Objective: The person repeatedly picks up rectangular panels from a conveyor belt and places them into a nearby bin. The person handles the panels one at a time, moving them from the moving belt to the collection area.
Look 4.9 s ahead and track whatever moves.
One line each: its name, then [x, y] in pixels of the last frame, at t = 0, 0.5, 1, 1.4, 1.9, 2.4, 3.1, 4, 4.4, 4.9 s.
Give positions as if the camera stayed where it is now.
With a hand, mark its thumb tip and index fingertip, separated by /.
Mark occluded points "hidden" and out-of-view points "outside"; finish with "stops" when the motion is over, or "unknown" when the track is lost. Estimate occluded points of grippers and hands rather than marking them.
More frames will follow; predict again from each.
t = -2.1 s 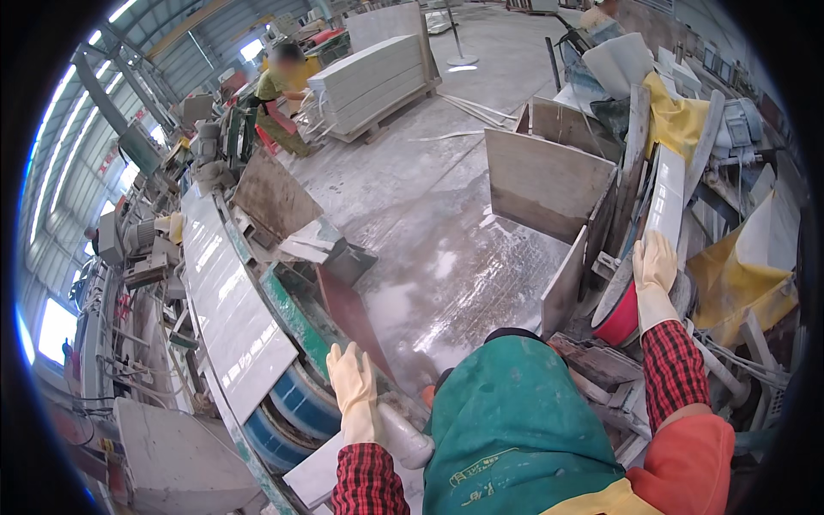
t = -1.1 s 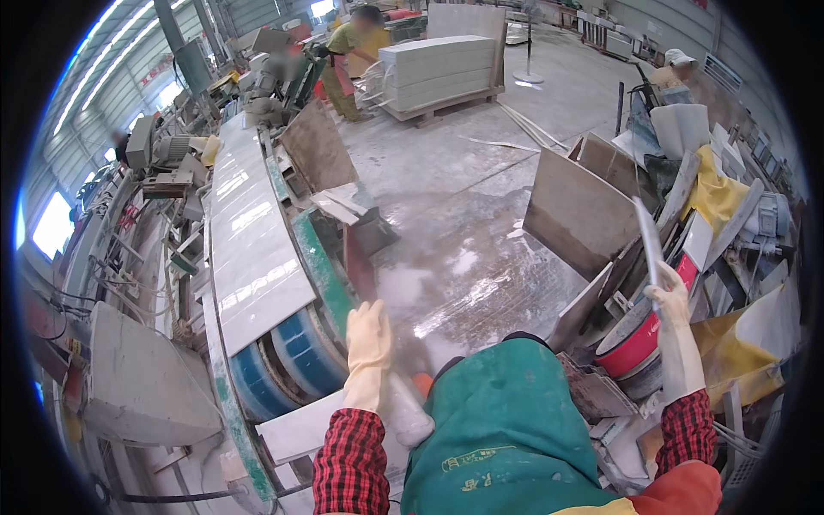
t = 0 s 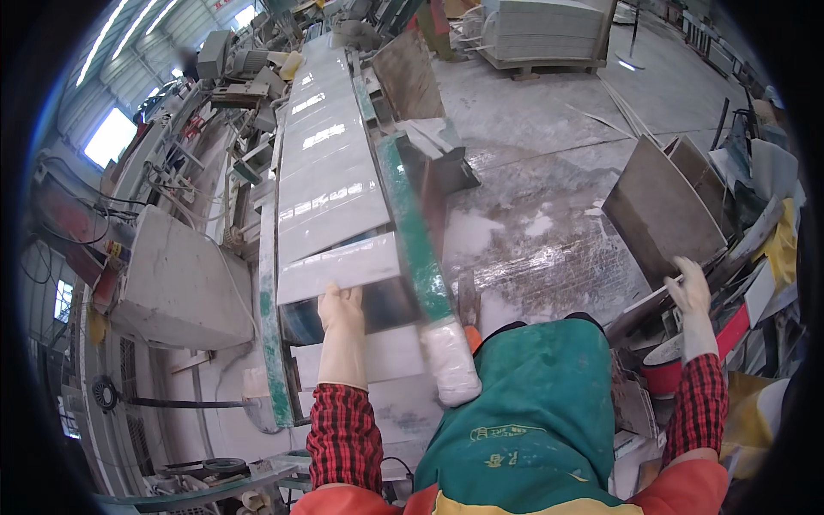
white rectangular stone panel: [337, 268] [337, 266] [337, 258] [341, 243] stops
left hand: [332, 284]/[332, 276] [328, 273]/[331, 268] [329, 272]/[336, 283] [380, 275]/[372, 264] [443, 274]/[438, 247] [443, 271]/[438, 248] unknown
right hand: [673, 284]/[680, 261] [701, 328]/[712, 314] [692, 331]/[701, 320] [720, 313]/[733, 302] [731, 306]/[742, 304] [740, 303]/[740, 313] [736, 305]/[745, 303] [731, 311]/[740, 305] stops

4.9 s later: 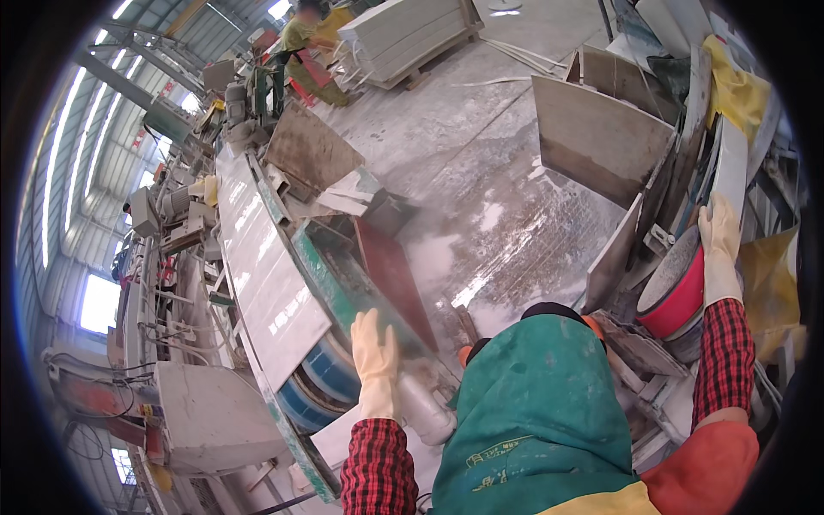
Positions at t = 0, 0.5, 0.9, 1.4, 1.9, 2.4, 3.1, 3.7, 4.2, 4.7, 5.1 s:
white rectangular stone panel: [730, 173] [730, 173] [730, 173] [730, 173] [730, 173] [730, 173] [730, 173] [716, 241] [455, 228] [312, 360] [308, 357]
left hand: [388, 329]/[374, 311] [389, 328]/[375, 311] [390, 329]/[375, 311] [389, 328]/[375, 311] [389, 328]/[375, 311] [390, 326]/[376, 310] [392, 324]/[378, 308] [391, 328]/[376, 314] [406, 287]/[419, 270] [312, 376]/[313, 365] [306, 370]/[311, 363]
right hand: [708, 208]/[717, 194] [706, 211]/[713, 198] [704, 215]/[711, 203] [702, 220]/[708, 210] [700, 227]/[705, 218] [698, 232]/[703, 222] [688, 247]/[706, 222] [715, 229]/[727, 212] [538, 276]/[509, 225] [420, 319]/[390, 304] [672, 223]/[673, 195]

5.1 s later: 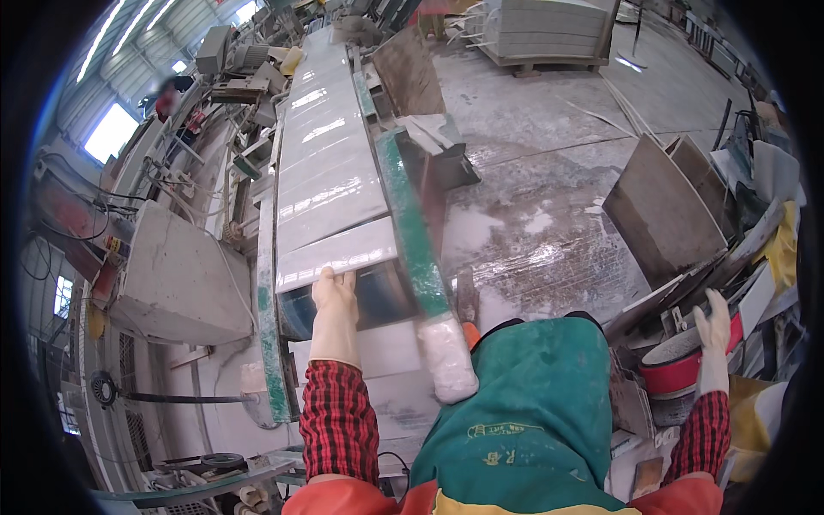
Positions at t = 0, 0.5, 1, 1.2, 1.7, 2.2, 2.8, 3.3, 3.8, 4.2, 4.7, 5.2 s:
white rectangular stone panel: [336, 256] [335, 249] [333, 249] [329, 251] [330, 242] stops
white rectangular stone panel: [756, 297] [756, 297] [756, 297] [756, 297] [756, 297] [756, 297] [756, 297] [743, 320] [735, 335] [679, 238] [355, 282] [339, 268]
left hand: [323, 268]/[329, 264] [323, 261]/[326, 260] [318, 258]/[325, 258] [314, 259]/[321, 259] [317, 256]/[323, 253] [317, 262]/[327, 260] [445, 258]/[438, 234] [451, 260]/[445, 239] [459, 259]/[450, 237] [506, 231]/[507, 220] [340, 287]/[347, 276] [330, 278]/[338, 271]
right hand: [699, 312]/[710, 291] [716, 346]/[728, 339] [712, 352]/[725, 344] [710, 352]/[723, 344] [709, 357]/[724, 349] [725, 318]/[738, 312] [725, 311]/[737, 314] [713, 333]/[730, 323] [711, 345]/[729, 336] [674, 298]/[684, 251] [459, 296]/[435, 270] [684, 299]/[691, 282]

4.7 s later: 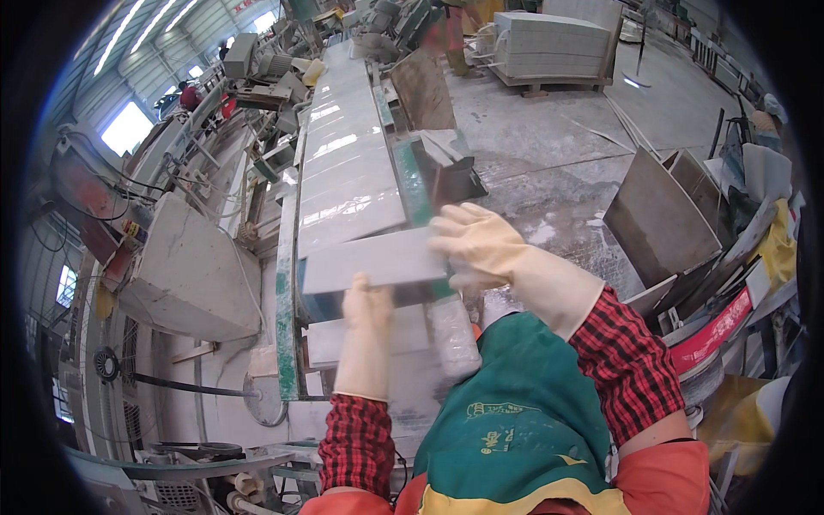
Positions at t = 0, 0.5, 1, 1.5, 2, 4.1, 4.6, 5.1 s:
white rectangular stone panel: [375, 261] [356, 261] [355, 262] [356, 258] [352, 242] stops
left hand: [358, 274]/[365, 265] [347, 269]/[355, 264] [345, 268]/[350, 266] [348, 268]/[356, 276] [376, 265]/[367, 262] [464, 259]/[463, 244] [469, 257]/[465, 247] [472, 255]/[467, 251]
right hand: [467, 275]/[446, 249] [679, 293]/[685, 278] [680, 305]/[684, 294] [681, 305]/[682, 293] [727, 313]/[738, 308] [729, 301]/[741, 302] unknown

